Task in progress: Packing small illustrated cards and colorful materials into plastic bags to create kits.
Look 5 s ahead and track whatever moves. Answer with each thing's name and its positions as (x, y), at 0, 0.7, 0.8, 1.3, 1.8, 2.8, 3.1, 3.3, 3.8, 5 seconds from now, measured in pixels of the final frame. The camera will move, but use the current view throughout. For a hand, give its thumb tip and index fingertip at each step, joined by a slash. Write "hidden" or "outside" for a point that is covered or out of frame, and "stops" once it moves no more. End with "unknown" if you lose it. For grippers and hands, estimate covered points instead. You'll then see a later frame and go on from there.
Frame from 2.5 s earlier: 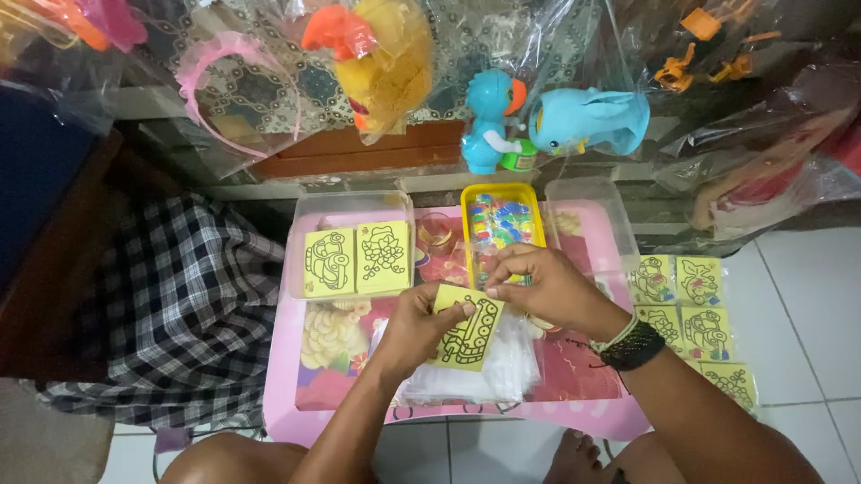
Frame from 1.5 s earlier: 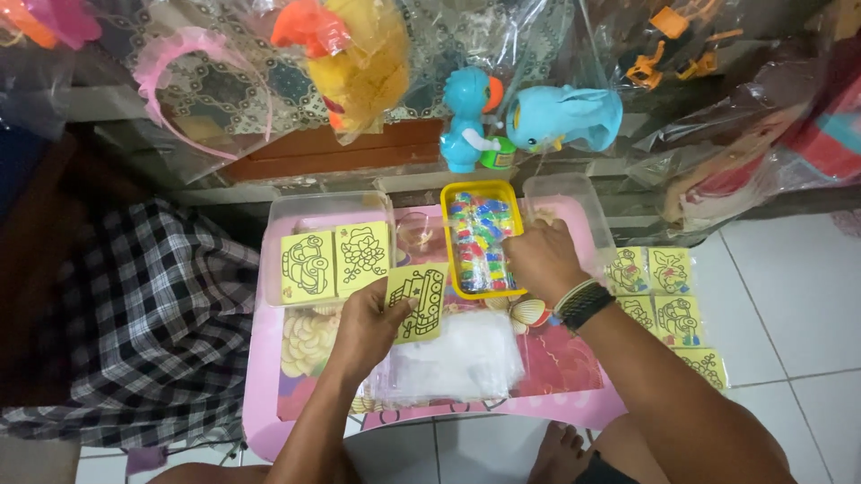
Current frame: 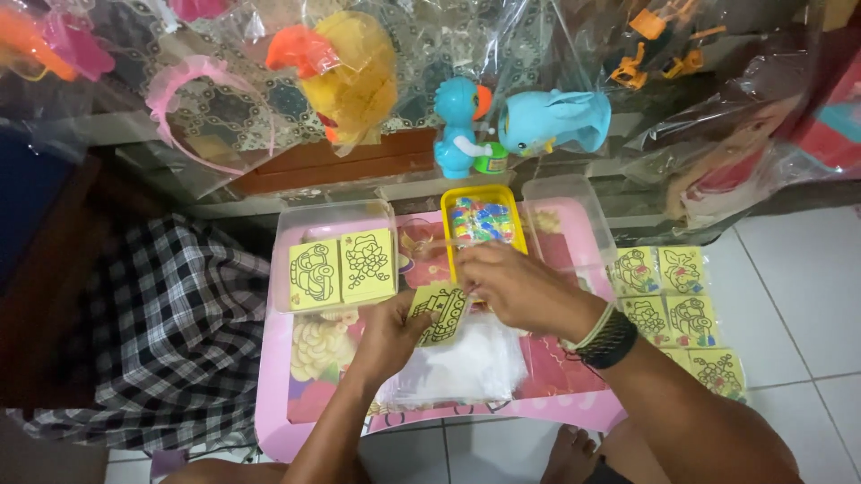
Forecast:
yellow tank card in clear bag: (439, 313) (441, 311) (443, 312) (439, 314) (439, 307) (355, 289) (353, 290) (352, 292) (369, 293) (413, 298)
colorful paint strip packet: hidden (459, 285) (460, 290) (453, 302) (446, 332) (363, 312) (362, 313) (362, 316) (377, 316) (419, 318)
small wooden stick: hidden hidden hidden hidden hidden hidden hidden (419, 232) (442, 226) (444, 277)
left hand: (436, 320)/(440, 310) (438, 322)/(441, 313) (438, 325)/(441, 317) (443, 321)/(441, 311) (435, 309)/(436, 312) (346, 293)/(349, 287) (342, 296)/(347, 285) (343, 297)/(348, 291) (356, 298)/(361, 294) (401, 307)/(407, 296)
right hand: (479, 290)/(466, 293) (464, 283)/(453, 270) (464, 285)/(453, 279) (459, 288)/(448, 280) (462, 273)/(451, 274) (412, 238)/(415, 235) (420, 230)/(418, 229) (419, 228)/(418, 225) (444, 224)/(438, 210) (454, 283)/(449, 287)

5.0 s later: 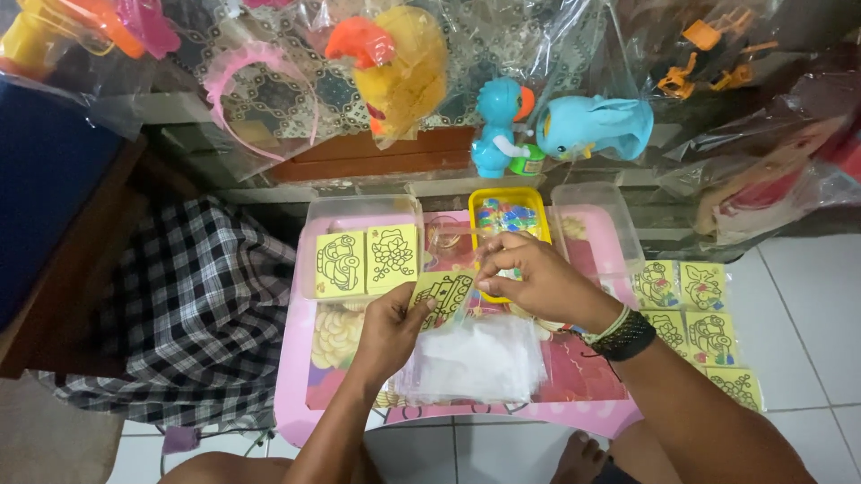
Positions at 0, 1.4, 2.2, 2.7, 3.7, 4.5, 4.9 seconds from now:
yellow tank card in clear bag: (441, 298) (448, 305) (447, 305) (447, 320) (435, 301) (445, 307) (445, 311)
colorful paint strip packet: (445, 319) (458, 319) (464, 332) (464, 342) hidden (463, 327) (461, 337)
left hand: (427, 307)/(433, 297) (435, 315)/(445, 302) (434, 306)/(442, 302) (417, 287)/(433, 288) (399, 279)/(419, 274) (407, 280)/(420, 281) (435, 290)/(432, 260)
right hand: (485, 287)/(479, 290) (476, 278)/(476, 280) (471, 267)/(488, 226) (464, 274)/(457, 285) (455, 308)/(443, 296) (470, 277)/(465, 280) (473, 260)/(467, 281)

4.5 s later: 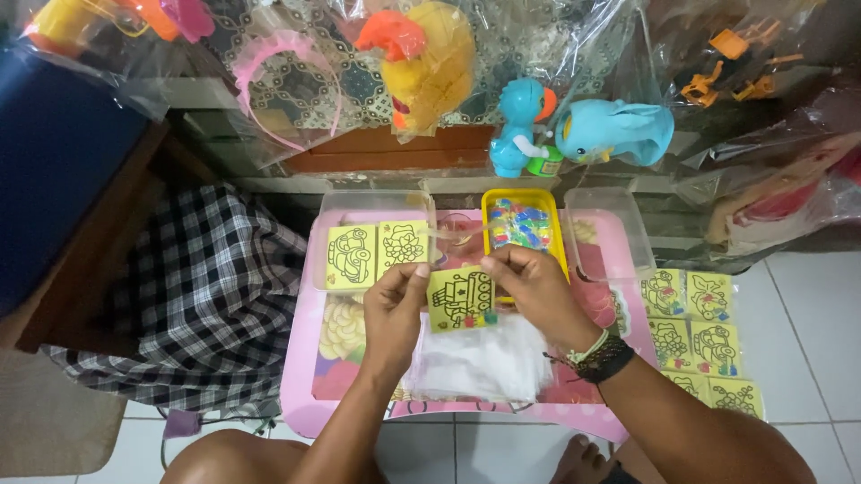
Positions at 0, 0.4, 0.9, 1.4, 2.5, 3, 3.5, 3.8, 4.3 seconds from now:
yellow tank card in clear bag: (460, 298) (462, 302) (454, 295) (457, 291) (484, 285) (681, 287) (674, 327) (629, 332) (623, 336)
colorful paint strip packet: (478, 319) (477, 327) (469, 319) (472, 308) (509, 307) (702, 316) (685, 346) (643, 350) hidden
left hand: (425, 269)/(437, 271) (454, 280)/(453, 250) (436, 278)/(438, 254) (442, 283)/(445, 269) (451, 282)/(449, 263) (440, 333)/(445, 317) (378, 337)/(379, 334) (374, 325)/(374, 326) (380, 324)/(380, 323)
right hand: (487, 269)/(481, 273) (491, 252)/(484, 273) (479, 277)/(472, 250) (494, 281)/(488, 268) (513, 267)/(515, 260) (725, 284)/(723, 282) (698, 322)/(697, 319) (652, 330)/(647, 326) (648, 338)/(642, 332)

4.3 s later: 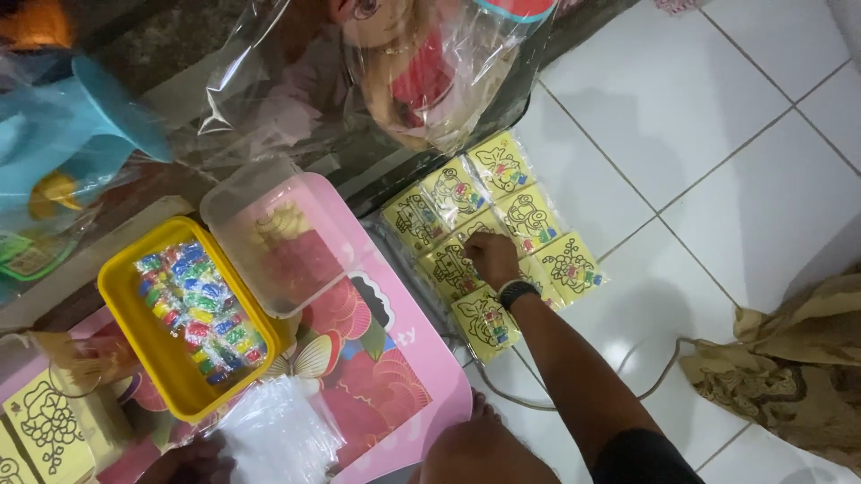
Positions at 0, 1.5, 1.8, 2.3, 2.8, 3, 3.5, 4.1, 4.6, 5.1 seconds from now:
yellow tank card in clear bag: (455, 263) (349, 391) stops
left hand: (210, 441)/(213, 436) (185, 472)/(176, 468) outside outside outside outside outside outside outside outside
right hand: (472, 254)/(464, 252) outside/(193, 465) outside/(188, 457) (168, 480)/(179, 478) (136, 465)/(143, 475) (121, 466)/(127, 478) outside outside outside outside

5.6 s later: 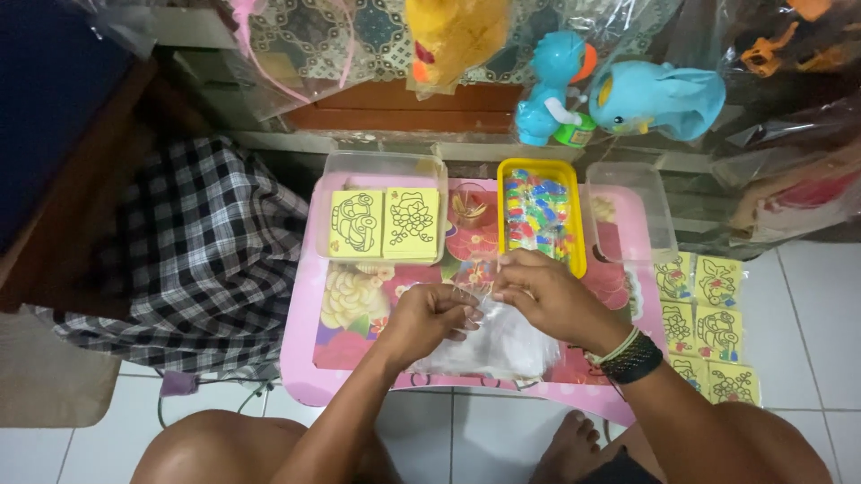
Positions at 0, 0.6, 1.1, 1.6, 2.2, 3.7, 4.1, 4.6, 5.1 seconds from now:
clear plastic bag: (475, 304) (449, 332) (449, 328) (469, 321) (480, 315) (479, 316) (479, 313) (471, 302) (474, 307)
yellow grape drawing card: (410, 222) (416, 227) (427, 195) (508, 228) (512, 239) (508, 249) (499, 270) (472, 308) (475, 315)
left hand: (468, 313)/(476, 306) (445, 321)/(455, 316) (449, 320)/(458, 309) (470, 309)/(469, 299) (472, 308)/(475, 295) (475, 311)/(481, 298) (470, 304)/(474, 291) (468, 295)/(469, 292) (474, 300)/(472, 298)
right hand: (500, 292)/(492, 299) (422, 239)/(424, 199) (449, 186)/(450, 181) (555, 219)/(555, 212) (555, 226)/(548, 228) (547, 231)/(533, 235) (531, 249)/(517, 247) (493, 283)/(497, 278) (492, 273)/(489, 277)

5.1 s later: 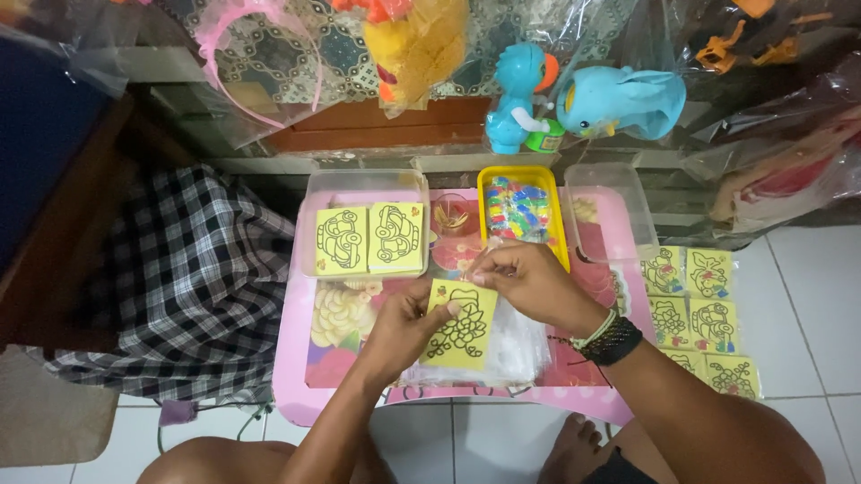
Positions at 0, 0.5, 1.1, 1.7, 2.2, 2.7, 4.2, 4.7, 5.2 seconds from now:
clear plastic bag: (460, 316) (448, 299) (457, 297) (438, 289) (435, 285) (441, 288) (458, 294) (444, 285) (390, 255)
yellow grape drawing card: (459, 324) (445, 309) (454, 306) (435, 298) (432, 295) (440, 296) (457, 304) (442, 294) (390, 266)
colorful paint strip packet: hidden hidden hidden (525, 203) (520, 204) (502, 283) (472, 302) (448, 311) (401, 282)
left hand: (460, 308)/(458, 307) (444, 307)/(447, 309) (448, 311)/(451, 304) (431, 302)/(428, 302) (429, 300)/(429, 300) (438, 301)/(436, 303) (453, 312)/(454, 300) (440, 300)/(437, 298) (392, 273)/(389, 274)
right hand: (476, 282)/(474, 285) (477, 295)/(470, 293) (496, 285)/(492, 285) (517, 237)/(511, 218) (523, 210)/(515, 206) (512, 274)/(502, 274) (482, 272)/(474, 254) (498, 242)/(484, 226) (454, 217)/(459, 209)

